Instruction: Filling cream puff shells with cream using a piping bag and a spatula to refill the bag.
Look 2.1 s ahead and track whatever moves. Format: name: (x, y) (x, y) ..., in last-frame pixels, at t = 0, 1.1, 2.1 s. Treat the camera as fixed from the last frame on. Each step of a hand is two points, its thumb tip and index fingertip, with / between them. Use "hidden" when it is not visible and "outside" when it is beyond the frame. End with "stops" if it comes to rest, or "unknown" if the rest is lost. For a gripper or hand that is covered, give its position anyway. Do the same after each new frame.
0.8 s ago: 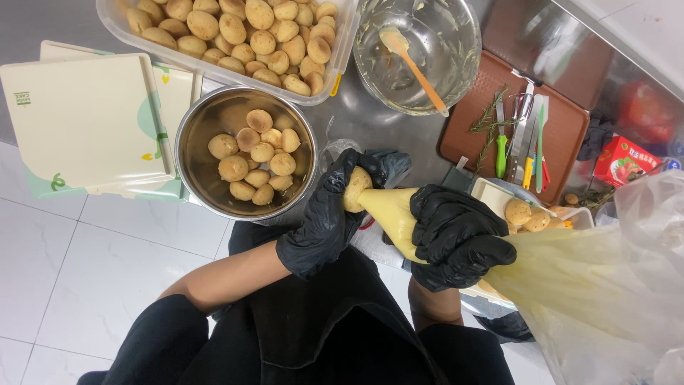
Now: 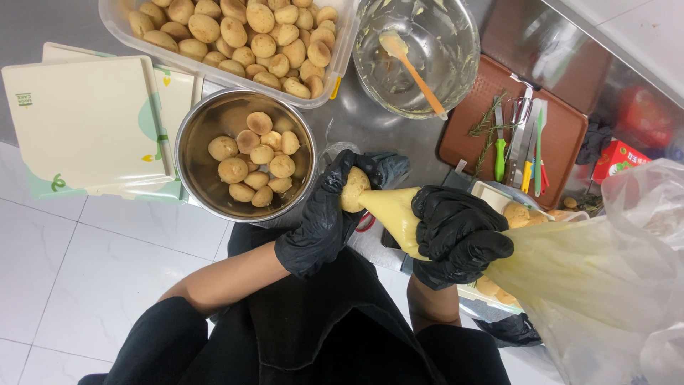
piping bag of yellow cream: (481, 246) (472, 168) (471, 169)
round golden cream puff: (355, 189) (334, 174) hidden
left hand: (339, 167)/(357, 153) (332, 201)/(338, 152) (297, 60)/(297, 36)
right hand: (499, 241)/(445, 245) (508, 141)/(491, 168) (483, 169)/(481, 145)

